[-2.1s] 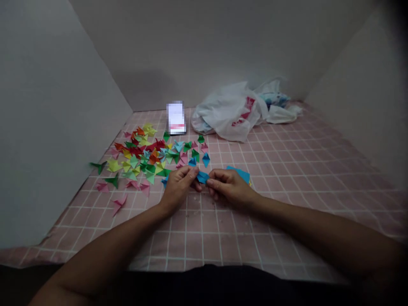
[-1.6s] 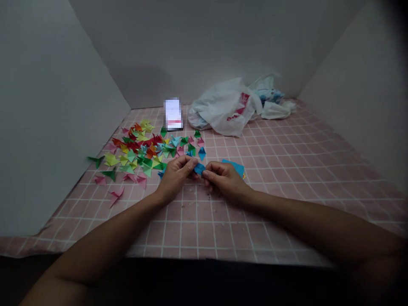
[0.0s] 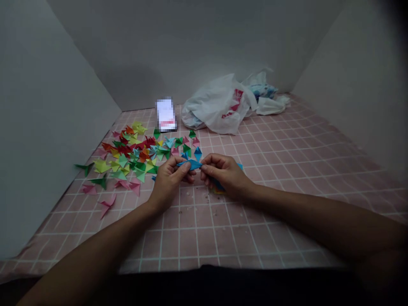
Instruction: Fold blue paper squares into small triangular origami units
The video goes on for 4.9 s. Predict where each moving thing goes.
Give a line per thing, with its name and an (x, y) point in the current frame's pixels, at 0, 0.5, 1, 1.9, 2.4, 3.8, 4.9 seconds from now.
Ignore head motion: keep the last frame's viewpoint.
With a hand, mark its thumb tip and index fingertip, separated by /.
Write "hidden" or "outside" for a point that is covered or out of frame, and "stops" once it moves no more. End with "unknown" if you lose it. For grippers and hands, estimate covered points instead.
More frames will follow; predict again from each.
folded blue origami paper: (193, 165) (190, 170) (191, 170) (191, 171) (189, 172) (187, 172) (194, 168)
left hand: (192, 163)/(189, 166) (199, 170)/(195, 166) (200, 171)/(195, 168) (199, 169)/(195, 171) (198, 171)/(196, 173) (198, 171)/(189, 166) (193, 164)/(190, 166)

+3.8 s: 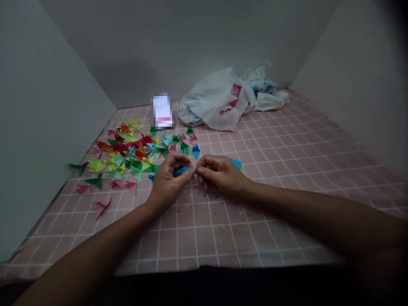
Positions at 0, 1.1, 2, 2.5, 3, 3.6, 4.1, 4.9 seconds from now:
folded blue origami paper: (184, 170) (192, 166) (195, 173) (194, 178) (195, 170) (196, 173) (199, 185) (198, 171)
left hand: (195, 169)/(187, 164) (191, 161)/(188, 164) (194, 166)/(193, 162) (193, 168)/(195, 162) (200, 168)/(191, 176) (204, 177)/(196, 181) (202, 185)/(201, 187) (199, 167)/(195, 181)
right hand: (193, 171)/(199, 174) (196, 165)/(202, 169) (196, 168)/(200, 173) (196, 174)/(200, 178) (199, 170)/(202, 175) (195, 170)/(200, 170) (193, 171)/(201, 176) (196, 161)/(205, 167)

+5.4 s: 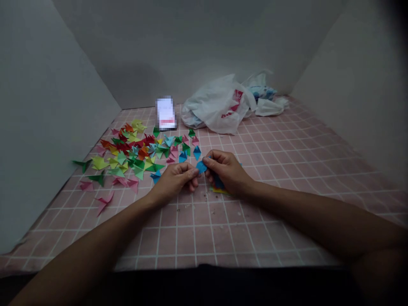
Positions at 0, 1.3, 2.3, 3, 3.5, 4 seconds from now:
left hand: (203, 171)/(195, 179) (198, 164)/(193, 172) (196, 163)/(191, 170) (198, 169)/(192, 167) (199, 171)/(194, 169) (195, 169)/(192, 170)
right hand: (200, 159)/(206, 167) (194, 170)/(204, 173) (197, 165)/(200, 168) stops

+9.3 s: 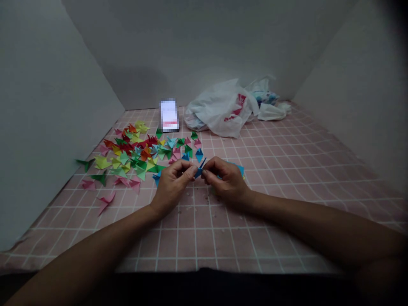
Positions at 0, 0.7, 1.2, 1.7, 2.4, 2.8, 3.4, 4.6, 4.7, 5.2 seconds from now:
left hand: (198, 168)/(196, 172) (199, 170)/(194, 175) (202, 172)/(193, 171) (198, 170)/(196, 170) (200, 173)/(198, 171) (198, 171)/(195, 173) (201, 171)/(196, 172) (205, 175)/(199, 173) (203, 175)/(198, 172) (202, 173)/(197, 173)
right hand: (202, 172)/(206, 177) (200, 170)/(204, 175) (198, 173)/(203, 171) (201, 169)/(201, 172) (200, 170)/(205, 173) (198, 173)/(203, 175) (199, 172)/(203, 176) (203, 164)/(209, 169) stops

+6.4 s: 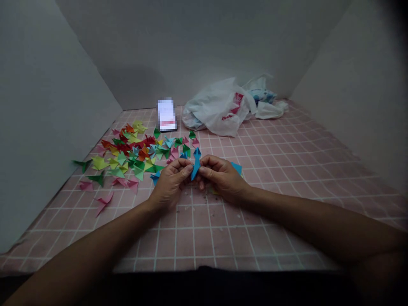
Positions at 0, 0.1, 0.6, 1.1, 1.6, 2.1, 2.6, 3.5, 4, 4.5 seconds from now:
left hand: (196, 166)/(191, 167) (195, 167)/(191, 166) (196, 166)/(191, 166) (197, 168)/(191, 166) (198, 172)/(198, 172) (199, 174)/(196, 170) (192, 167)/(191, 165) (198, 171)/(195, 172) stops
right hand: (197, 169)/(198, 170) (197, 169)/(198, 170) (198, 168)/(198, 170) (198, 168)/(199, 169) (200, 171)/(207, 177) (199, 173)/(200, 170) (202, 174)/(200, 178) stops

